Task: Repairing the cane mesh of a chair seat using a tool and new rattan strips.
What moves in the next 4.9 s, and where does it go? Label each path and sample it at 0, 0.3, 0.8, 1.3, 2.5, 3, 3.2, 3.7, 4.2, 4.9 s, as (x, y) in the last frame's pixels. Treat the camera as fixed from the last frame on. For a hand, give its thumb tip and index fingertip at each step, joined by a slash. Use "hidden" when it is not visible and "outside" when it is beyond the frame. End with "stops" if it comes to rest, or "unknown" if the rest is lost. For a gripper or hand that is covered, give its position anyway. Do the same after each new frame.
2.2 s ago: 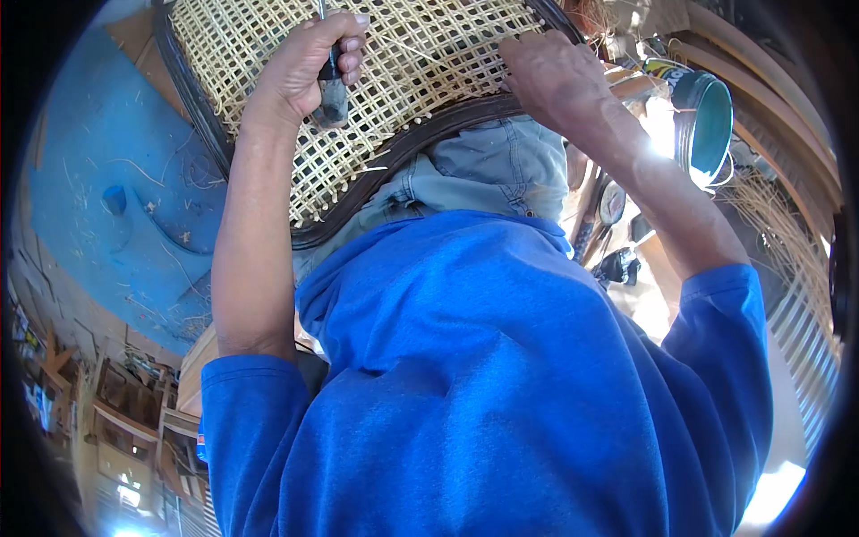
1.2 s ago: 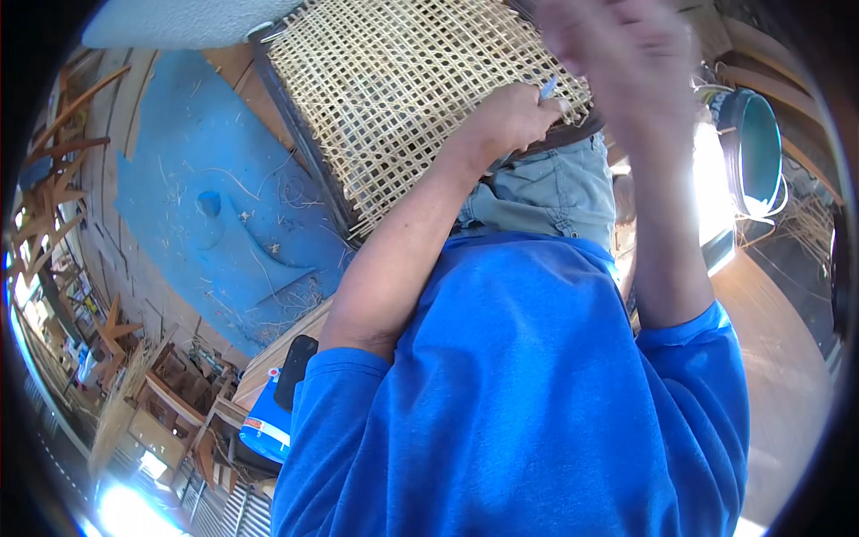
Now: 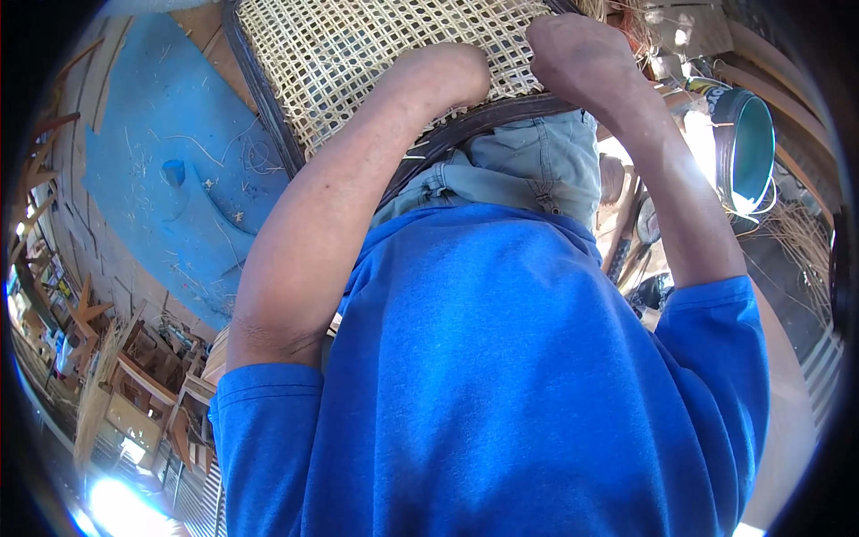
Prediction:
small knife with black handle: hidden hidden hidden (463, 77) (376, 46) hidden hidden hidden (370, 45) (435, 52)
thin rattan strip: hidden hidden hidden (478, 71) (426, 52) hidden hidden hidden (430, 53) (479, 58)
left hand: (457, 91)/(457, 91) (470, 88)/(455, 86) (443, 78)/(418, 86) (439, 78)/(423, 81) (367, 51)/(349, 68) (430, 83)/(428, 88) (440, 81)/(440, 82) (455, 79)/(447, 87) (357, 63)/(346, 72) (445, 69)/(422, 76)
right hand: (551, 45)/(549, 44) (545, 50)/(543, 49) (499, 60)/(508, 55) (492, 56)/(504, 56) (465, 59)/(465, 48) (494, 52)/(503, 52) (497, 55)/(505, 52) (484, 59)/(495, 53) (489, 58)/(496, 55) (518, 73)/(518, 51)

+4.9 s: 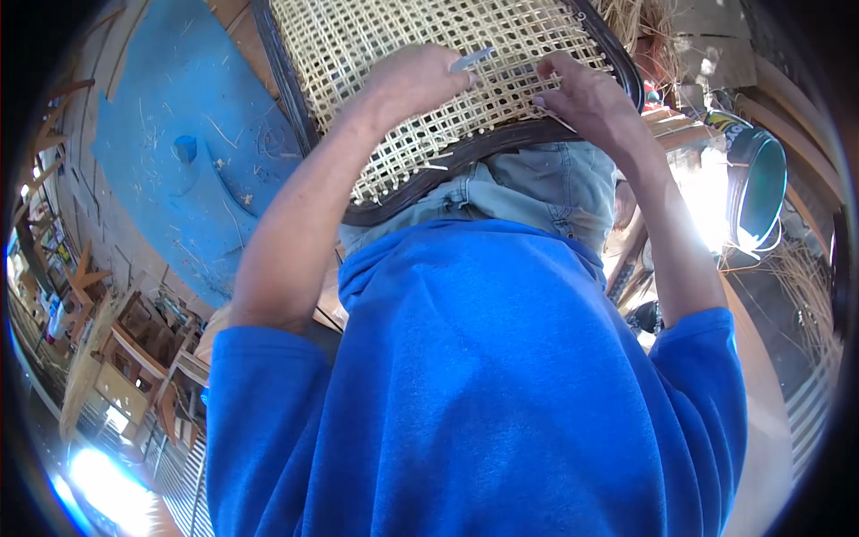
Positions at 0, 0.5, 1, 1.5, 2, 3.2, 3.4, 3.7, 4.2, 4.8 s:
dark wooden chair with cane mesh and pale cushion: (429, 38) (429, 38) (429, 38) (429, 38) (456, 18) (455, 1) outside (452, 19) stops
small knife with black handle: (466, 62) (327, 40) (293, 40) (267, 110) (302, 114) (437, 35) (438, 27) (372, 31) (285, 62) (489, 21)
thin rattan strip: (507, 70) (420, 68) (398, 60) (376, 63) (376, 63) (376, 63) (445, 66) (425, 51) (437, 57) (667, 42)
left hand: (474, 81)/(450, 83) (328, 39)/(306, 48) (294, 42)/(285, 47) (270, 91)/(276, 112) (330, 111)/(332, 137) (457, 49)/(416, 63) (452, 42)/(416, 54) (384, 39)/(363, 52) (319, 70)/(309, 82) (485, 27)/(484, 56)
right hand: (547, 93)/(549, 71) (550, 107)/(549, 84) (548, 104)/(547, 83) (677, 86)/(678, 82) (695, 101)/(671, 73) (619, 79)/(653, 77) (636, 82)/(657, 76) (559, 167)/(554, 154) (473, 446)/(479, 436) (739, 25)/outside

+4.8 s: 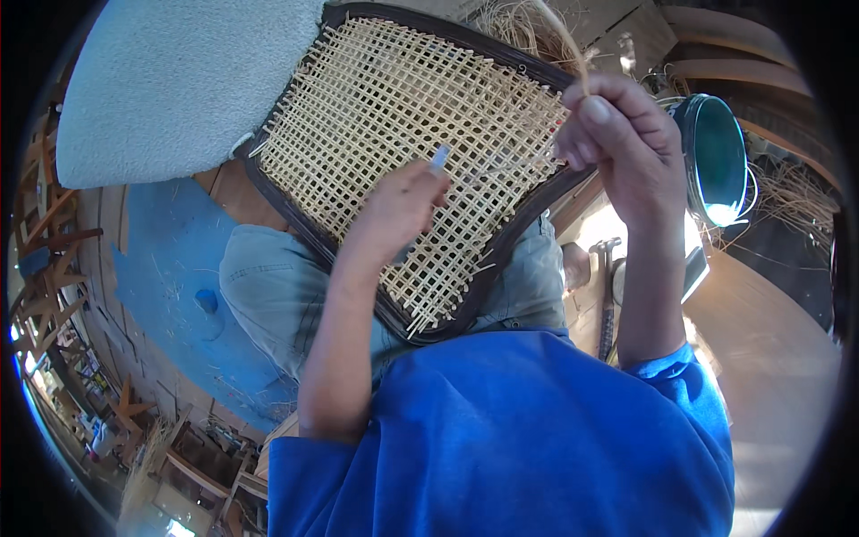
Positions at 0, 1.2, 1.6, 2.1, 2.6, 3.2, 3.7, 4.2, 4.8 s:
small knife with black handle: (436, 164) hidden (424, 193) (451, 181) (431, 185) (407, 191) hidden hidden (362, 186)
thin rattan strip: (564, 124) (493, 157) (456, 177) (467, 166) (465, 170) (442, 180) (449, 180) (461, 169) (414, 186)
left hand: (435, 173)/(443, 192) (461, 199)/(452, 203) (409, 205)/(398, 213) (439, 191)/(419, 201) (440, 203)/(437, 197) (391, 210)/(384, 222) (408, 197)/(402, 205) (428, 204)/(428, 199) (356, 196)/(345, 208)
right hand: (590, 105)/(559, 97) (510, 133)/(519, 133) (486, 174)/(481, 147) (471, 153)/(485, 150) (469, 163)/(476, 155) (469, 171)/(455, 150) (458, 163)/(468, 161) (469, 152)/(473, 147) (466, 162)/(463, 153)

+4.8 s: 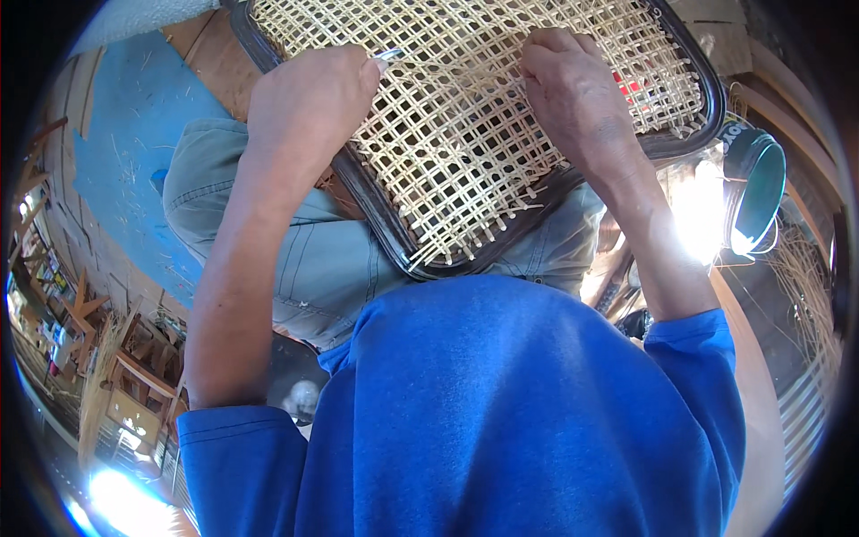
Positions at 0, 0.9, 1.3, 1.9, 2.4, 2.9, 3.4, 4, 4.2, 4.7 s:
small knife with black handle: (385, 56) (360, 81) (392, 71) (437, 59) (444, 57) (448, 66) (533, 123) (580, 105) (586, 120) (592, 138)
thin rattan strip: (454, 74) (445, 74) (415, 70) (424, 78) stops
left hand: (375, 67)/(353, 80) (343, 86)/(308, 105) (298, 55)/(290, 77) (433, 75)/(413, 66) (464, 80)/(412, 84) (462, 80)/(423, 87) (566, 143)/(566, 146) (542, 54)/(540, 45) (539, 54)/(548, 50) (536, 52)/(552, 47)
right hand: (535, 69)/(534, 58) (572, 102)/(579, 91) (644, 104)/(641, 93) (641, 122)/(642, 113) (643, 125)/(641, 117) (646, 128)/(642, 119) (558, 202)/(537, 170) (580, 120)/(578, 104) (590, 138)/(588, 120) (592, 158)/(591, 130)

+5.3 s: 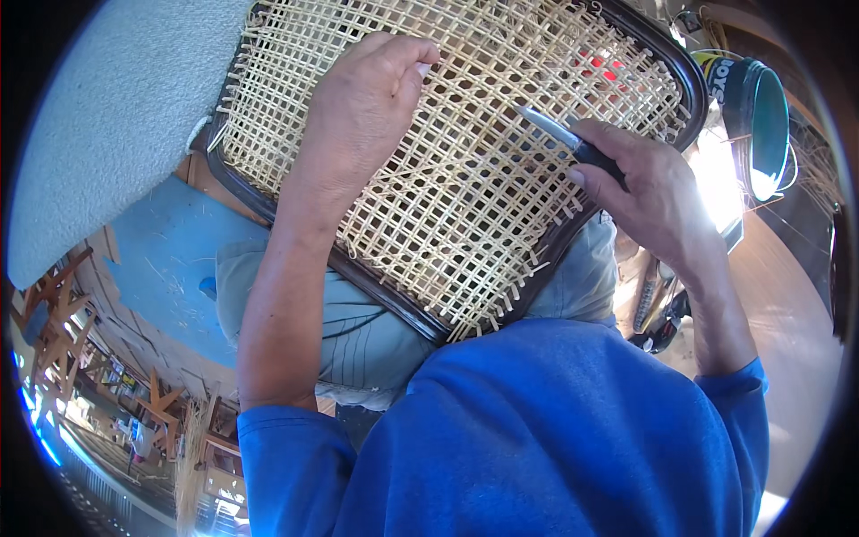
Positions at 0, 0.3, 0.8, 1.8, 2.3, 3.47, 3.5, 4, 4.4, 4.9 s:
small knife with black handle: (577, 145) (547, 137) (505, 148) (472, 147) (472, 153) (355, 120) (354, 119) (366, 128) (334, 104) (357, 135)
left hand: (417, 67)/(425, 53) (424, 88)/(426, 77) (438, 127)/(446, 111) (395, 137)/(398, 124) (391, 117)/(405, 101) (304, 99)/(310, 87) (306, 98)/(311, 86) (301, 97)/(305, 84) (280, 87)/(286, 76) (302, 114)/(307, 102)
right hand: (580, 173)/(582, 127) (552, 164)/(541, 116) (512, 171)/(510, 131) (478, 169)/(477, 127) (475, 172)/(472, 137) (358, 138)/(362, 108) (358, 138)/(361, 108) (371, 146)/(366, 115) (332, 117)/(338, 94) (359, 152)/(361, 120)

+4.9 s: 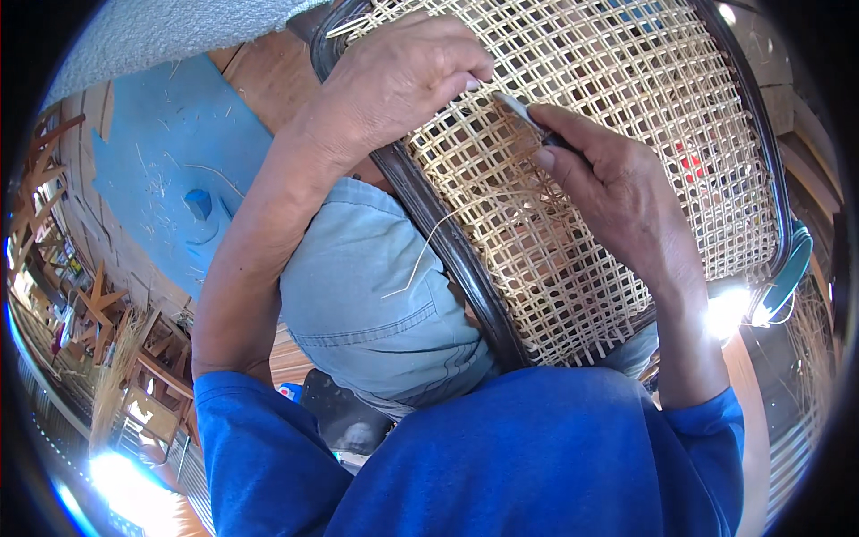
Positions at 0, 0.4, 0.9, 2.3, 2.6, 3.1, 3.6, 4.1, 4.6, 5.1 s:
small knife with black handle: (540, 130) (524, 128) (565, 155) (573, 124) (574, 116) (595, 157) (587, 171) (601, 163) (585, 140) (580, 141)
left hand: (473, 61)/(486, 52) (466, 62)/(485, 58) (492, 89)/(505, 78) (491, 126)/(502, 119) (496, 117)/(506, 115) (500, 115)/(507, 106) (539, 115)/(545, 107) (534, 96)/(545, 82) (535, 108)/(531, 97) (527, 101)/(526, 97)
right hand: (542, 154)/(543, 114) (523, 154)/(525, 113) (574, 179)/(573, 140) (600, 132)/(594, 106) (596, 129)/(596, 103) (593, 186)/(611, 183) (604, 199)/(621, 189) (610, 186)/(617, 178) (591, 167)/(611, 163) (583, 168)/(600, 170)

